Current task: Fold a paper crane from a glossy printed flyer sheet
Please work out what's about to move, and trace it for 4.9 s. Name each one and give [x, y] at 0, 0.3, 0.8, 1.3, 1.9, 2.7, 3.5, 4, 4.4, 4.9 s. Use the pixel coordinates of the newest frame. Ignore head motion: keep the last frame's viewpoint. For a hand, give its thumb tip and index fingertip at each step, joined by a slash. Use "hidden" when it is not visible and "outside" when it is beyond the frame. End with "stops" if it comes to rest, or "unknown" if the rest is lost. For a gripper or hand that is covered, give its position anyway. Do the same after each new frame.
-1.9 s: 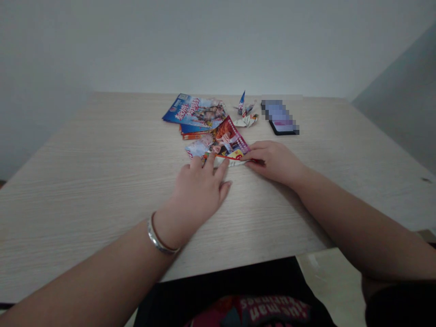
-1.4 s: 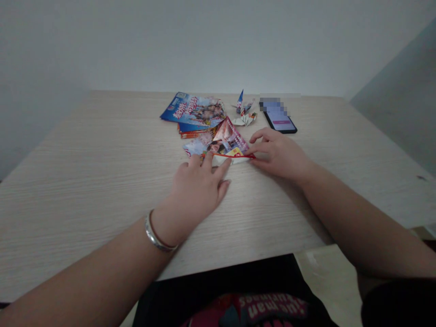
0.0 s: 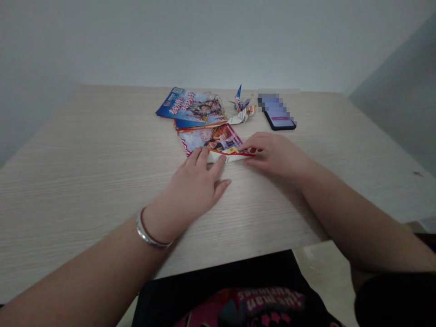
left hand: [226, 180]/[222, 156] [226, 181]/[220, 157] [226, 180]/[226, 157] [227, 180]/[227, 157] [228, 179]/[231, 157] [227, 179]/[230, 157] [203, 176]/[204, 172] [196, 168]/[180, 176] [214, 169]/[222, 158] [214, 163]/[218, 161]
right hand: [244, 159]/[237, 152] [240, 157]/[233, 158] [241, 158]/[234, 159] [243, 158]/[238, 162] [246, 159]/[239, 160] [253, 155]/[240, 157] [249, 161]/[240, 166] [248, 160]/[239, 165] [247, 160]/[240, 164] [231, 162]/[228, 161]

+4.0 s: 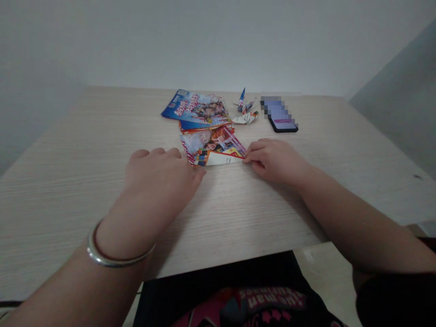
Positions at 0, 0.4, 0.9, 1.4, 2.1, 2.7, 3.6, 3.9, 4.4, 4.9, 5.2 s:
partly folded colorful flyer sheet: [213, 146] [213, 143] [211, 141] [212, 143] [215, 143] [218, 145] [219, 144] [214, 148] [223, 158] [226, 157] [226, 155]
left hand: [203, 168]/[187, 175] [220, 169]/[227, 159] [219, 164]/[223, 162] [219, 163]/[222, 165] [229, 161]/[228, 161] [222, 161]/[217, 167] [223, 164]/[224, 167] [224, 170]/[224, 172] [216, 177]/[218, 178] [204, 177]/[203, 178] [199, 167]/[196, 168]
right hand: [252, 161]/[243, 166] [252, 161]/[244, 165] [236, 163]/[232, 162] [237, 163]/[234, 161] [236, 163]/[235, 163] [250, 160]/[249, 159] [240, 160]/[238, 161] [234, 167]/[231, 167] [247, 168]/[243, 169] [259, 160]/[258, 162] [257, 164]/[256, 165]

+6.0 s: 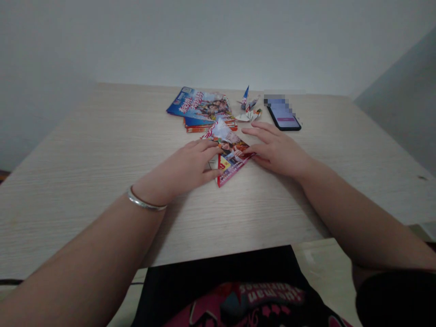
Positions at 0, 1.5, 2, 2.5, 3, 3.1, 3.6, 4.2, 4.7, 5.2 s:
partly folded colorful flyer sheet: [228, 150] [239, 155] [240, 153] [239, 153] [238, 153] [239, 153] [240, 155] [240, 159] [239, 156] [237, 156]
left hand: [222, 169]/[224, 152] [213, 161]/[224, 155] [226, 167]/[229, 162] [227, 166]/[228, 165] [226, 166]/[230, 164] [231, 170]/[231, 164] [231, 174]/[238, 165] [228, 178]/[230, 178] stops
right hand: [250, 155]/[241, 152] [251, 161]/[249, 163] [250, 154]/[253, 159] [245, 151]/[244, 153] [247, 153]/[247, 155] [246, 153]/[247, 154] [243, 151]/[242, 149] [241, 161]/[246, 159] [240, 161]/[244, 164] [240, 161]/[242, 162]

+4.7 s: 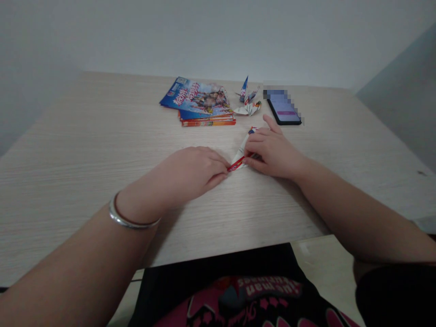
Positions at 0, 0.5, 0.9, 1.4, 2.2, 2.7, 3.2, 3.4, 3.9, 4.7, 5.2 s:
partly folded colorful flyer sheet: [243, 153] [240, 152] [240, 153] [239, 152] [241, 151] [245, 139] [248, 137] stops
left hand: [229, 175]/[228, 176] [233, 174]/[230, 175] [229, 174]/[227, 176] [228, 176]/[226, 174] [227, 173]/[232, 172] [233, 181]/[237, 166] [240, 188]/[240, 165] [240, 187]/[242, 164] [240, 185]/[243, 165] [234, 191]/[236, 174] [234, 189]/[233, 180]
right hand: [244, 158]/[248, 160] [243, 158]/[245, 159] [241, 157]/[244, 158] [241, 157]/[243, 158] [243, 158]/[245, 158] [243, 149]/[243, 134] [255, 141]/[251, 127] [258, 141]/[253, 128] [254, 142]/[254, 140] [256, 146]/[268, 141] [269, 140]/[278, 140]

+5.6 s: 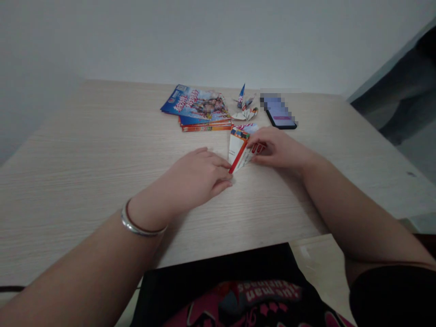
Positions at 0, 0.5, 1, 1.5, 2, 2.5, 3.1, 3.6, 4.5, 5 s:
partly folded colorful flyer sheet: [243, 146] [239, 144] [235, 151] [241, 148] [231, 142] [241, 151] [249, 158] [247, 156] [235, 153] [233, 155]
left hand: [231, 183]/[229, 182] [230, 176]/[225, 173] [231, 154]/[228, 160] [217, 154]/[215, 160] [200, 149]/[199, 154] [212, 153]/[212, 156] [210, 175]/[205, 175] [200, 179]/[195, 180] [223, 169]/[237, 156] [220, 163]/[228, 145]
right hand: [249, 160]/[246, 152] [244, 161]/[242, 163] [241, 154]/[235, 154] [254, 152]/[250, 152] [269, 136]/[267, 135] [249, 146]/[246, 146] [253, 145]/[256, 151] [257, 144]/[258, 149] [244, 161]/[239, 146] [251, 160]/[253, 163]

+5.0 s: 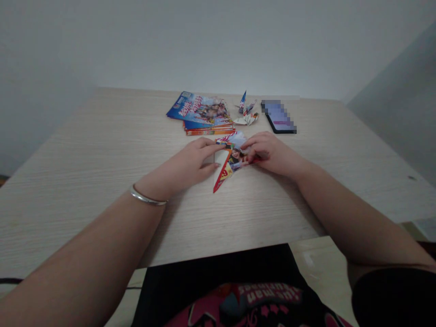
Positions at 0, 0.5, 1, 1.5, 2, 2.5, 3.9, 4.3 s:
partly folded colorful flyer sheet: [231, 157] [232, 166] [233, 162] [235, 161] [230, 153] [232, 156] [225, 144] [226, 159]
left hand: [218, 164]/[226, 148] [219, 174]/[222, 144] [217, 165]/[224, 151] [217, 171]/[216, 172] [215, 160]/[212, 165] [216, 166]/[220, 156] [217, 152]/[214, 145] [218, 175]/[235, 173]
right hand: [247, 162]/[249, 165] [248, 175]/[240, 168] [252, 157]/[242, 156] [255, 153]/[242, 148] [245, 168]/[232, 159] [249, 164]/[240, 163] [246, 158]/[239, 158] [245, 155]/[240, 159]

